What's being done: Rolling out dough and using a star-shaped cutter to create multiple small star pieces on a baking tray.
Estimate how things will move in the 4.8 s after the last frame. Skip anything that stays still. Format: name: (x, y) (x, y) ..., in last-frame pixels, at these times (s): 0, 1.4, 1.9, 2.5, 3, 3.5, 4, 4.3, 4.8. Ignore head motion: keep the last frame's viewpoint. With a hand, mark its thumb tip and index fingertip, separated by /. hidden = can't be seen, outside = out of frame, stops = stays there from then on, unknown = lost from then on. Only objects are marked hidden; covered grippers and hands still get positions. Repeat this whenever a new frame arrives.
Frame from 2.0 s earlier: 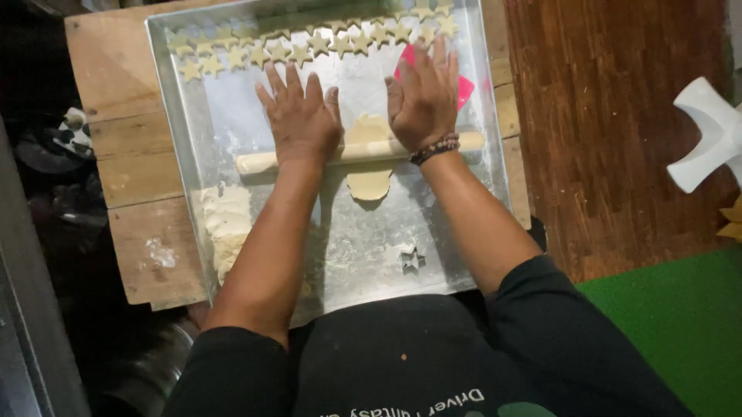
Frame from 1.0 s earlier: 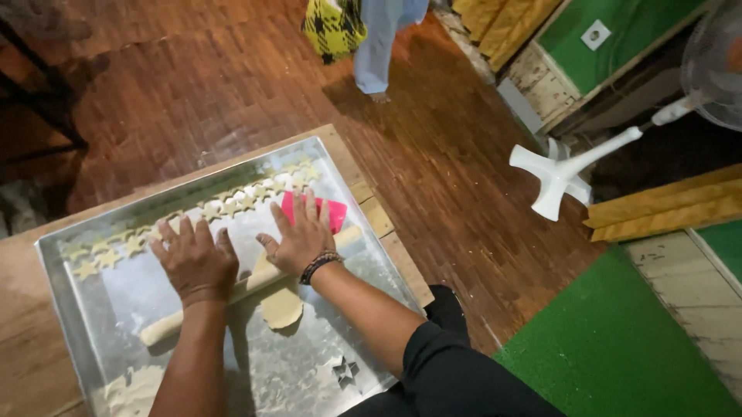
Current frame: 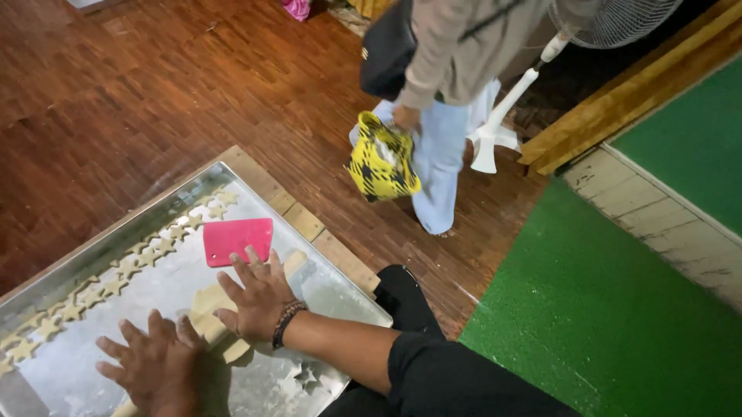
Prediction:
wooden rolling pin: (209, 335) (196, 316) (218, 345) (230, 266) (260, 271) stops
flattened oval piece of dough: (223, 324) (223, 324) (223, 324) (222, 320) (237, 332) (253, 360) stops
metal star-shaped cutter: (305, 375) (305, 375) (305, 375) (305, 375) (305, 375) (282, 348) (230, 349) stops
left hand: (183, 320)/(161, 323) (140, 285)/(112, 283) (205, 343)/(177, 331) (240, 361)/(234, 354) (253, 372)/(252, 376) (279, 411)/(266, 410) (276, 413)/(263, 413) stops
right hand: (217, 314)/(219, 276) (176, 276)/(187, 241) (242, 330)/(225, 302) (287, 293)/(284, 272) (299, 355)/(291, 337) (288, 356)/(280, 331) (241, 349)/(225, 325) stops

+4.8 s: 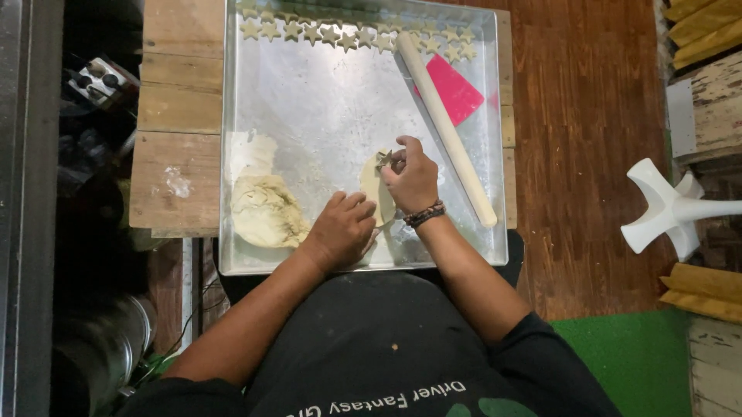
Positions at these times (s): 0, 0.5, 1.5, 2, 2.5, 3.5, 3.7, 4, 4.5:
wooden rolling pin: (446, 129) (446, 129) (391, 160) (394, 154) (389, 167) (393, 154) (391, 160) (392, 159) (432, 145)
left hand: (376, 231)/(370, 225) (375, 231)/(370, 225) (354, 155)/(373, 127) (352, 170)/(372, 129) (345, 193)/(362, 156) (348, 167)/(367, 130) (351, 181)/(366, 142) (355, 175)/(367, 141) (377, 179)/(383, 165)
right hand: (386, 169)/(400, 140) (382, 168)/(399, 139) (410, 182)/(413, 161) (414, 172)/(413, 150) (401, 195)/(407, 158) (407, 154)/(418, 128) (402, 174)/(413, 142) (403, 176)/(414, 158) (430, 162)/(448, 156)

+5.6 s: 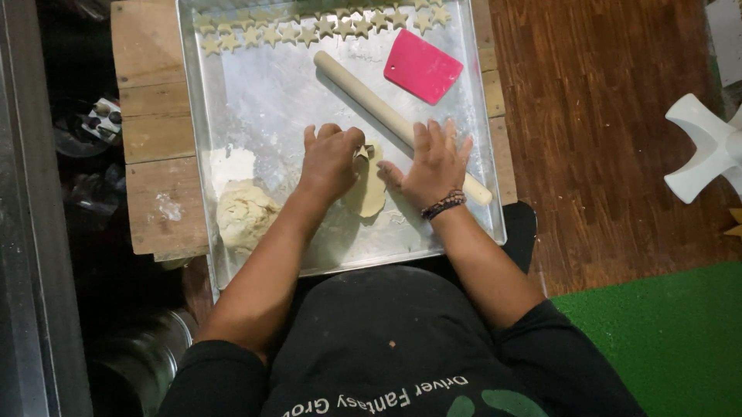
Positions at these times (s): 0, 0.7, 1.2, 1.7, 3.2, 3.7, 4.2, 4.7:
metal star-shaped cutter: (364, 152) (328, 127) (316, 126) (307, 120) (354, 169) stops
small dough star: hidden (328, 127) hidden hidden (309, 122) stops
left hand: (356, 165)/(360, 151) (326, 141)/(325, 133) (313, 137)/(309, 134) (306, 131)/(305, 132) (352, 181)/(344, 166) stops

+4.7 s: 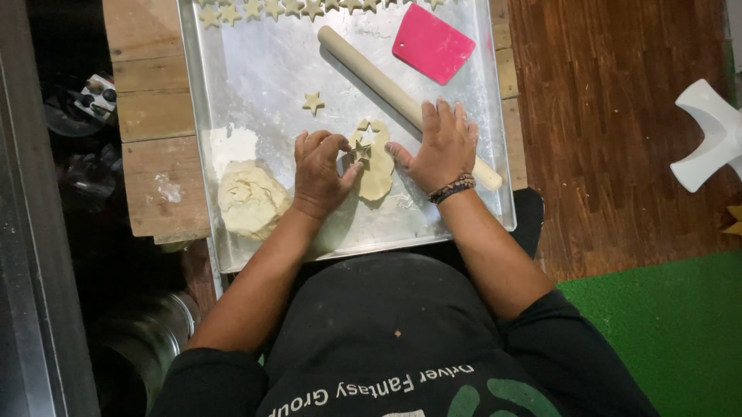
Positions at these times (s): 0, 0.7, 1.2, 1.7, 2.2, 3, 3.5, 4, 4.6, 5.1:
wooden rolling pin: (409, 108) (392, 116) (376, 149) (372, 153) (376, 146) (372, 160) (375, 145) (410, 118) stops
metal star-shaped cutter: (359, 154) (361, 153) (361, 153) (361, 153) (361, 153) (361, 153) (361, 153) (360, 155) (351, 142) (315, 120)
small dough star: hidden hidden hidden hidden hidden hidden hidden hidden (350, 142) (315, 120)
left hand: (357, 167)/(348, 149) (315, 115)/(312, 93) (346, 124)/(340, 98) (349, 135)/(339, 103) (350, 126)/(334, 93) (350, 156)/(336, 119) (348, 111)/(336, 75) (360, 169)/(355, 153) (346, 149)/(345, 139) (314, 128)/(306, 120)
right hand: (387, 146)/(426, 105) (404, 144)/(417, 123) (388, 162)/(396, 142) (384, 171)/(389, 129) (382, 157)/(391, 116) (379, 184)/(386, 139) (386, 164)/(404, 149) (406, 135)/(431, 126) stops

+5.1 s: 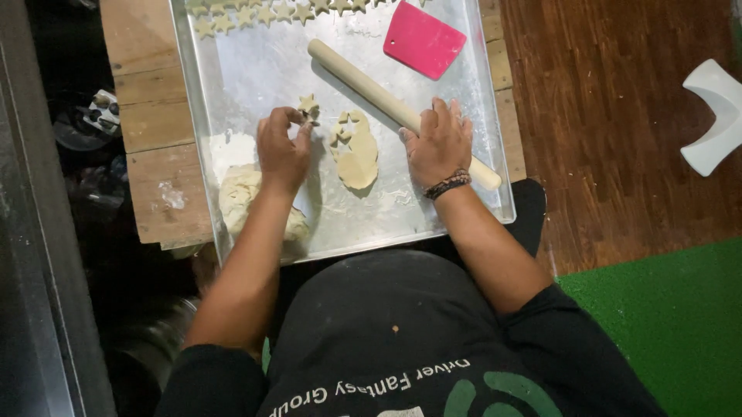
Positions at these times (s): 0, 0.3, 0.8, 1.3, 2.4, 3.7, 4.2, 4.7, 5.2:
metal star-shaped cutter: (307, 120) (307, 125) (277, 105) (269, 110) (277, 107) (360, 143) stops
small dough star: (307, 120) (307, 125) hidden hidden hidden (276, 110) stops
left hand: (307, 128)/(299, 121) (306, 137)/(302, 124) (277, 120)/(280, 121) (272, 122)/(271, 122) (279, 114)/(282, 112) (362, 159)/(340, 134) (473, 371)/(538, 351) (442, 283)/(461, 267) (404, 219)/(408, 219)
right hand: (402, 131)/(425, 121) (403, 131)/(426, 119) (402, 133)/(425, 122) (404, 133)/(425, 122) (402, 133)/(424, 120) (402, 132)/(424, 120) (359, 158)/(370, 140) (368, 152)/(374, 133) (377, 152)/(371, 132)

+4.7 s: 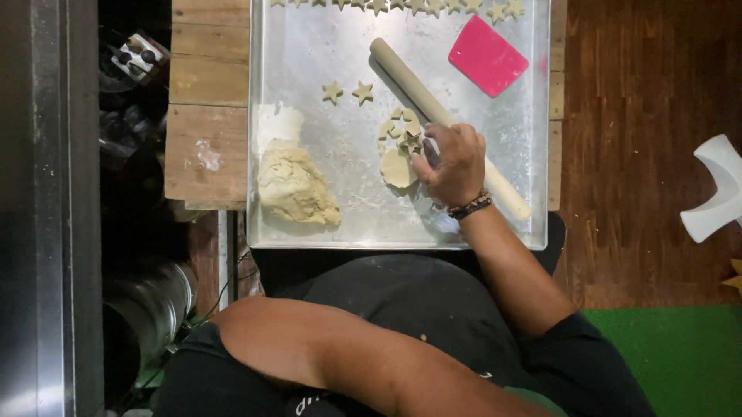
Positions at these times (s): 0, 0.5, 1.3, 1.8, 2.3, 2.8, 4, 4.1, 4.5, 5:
wooden rolling pin: (450, 129) (450, 129) (450, 129) (450, 129) (450, 129) (450, 129) (418, 148) (420, 150) (422, 141) (421, 151)
left hand: (508, 293)/(528, 280) (458, 225)/(461, 224) (396, 151)/(398, 150) (396, 148)/(397, 148) (398, 147)/(399, 148) (397, 147)/(399, 146) (406, 98)/(407, 78) (409, 108)/(403, 87) (421, 91)/(412, 64) (411, 112)/(403, 86)
right hand: (417, 153)/(428, 135) (424, 154)/(425, 133) (420, 149)/(418, 151) (422, 151)/(430, 143) (421, 148)/(430, 140) (422, 149)/(430, 142) (439, 166)/(442, 147) (438, 168)/(439, 148) (439, 152)/(442, 131) (429, 159)/(437, 123)

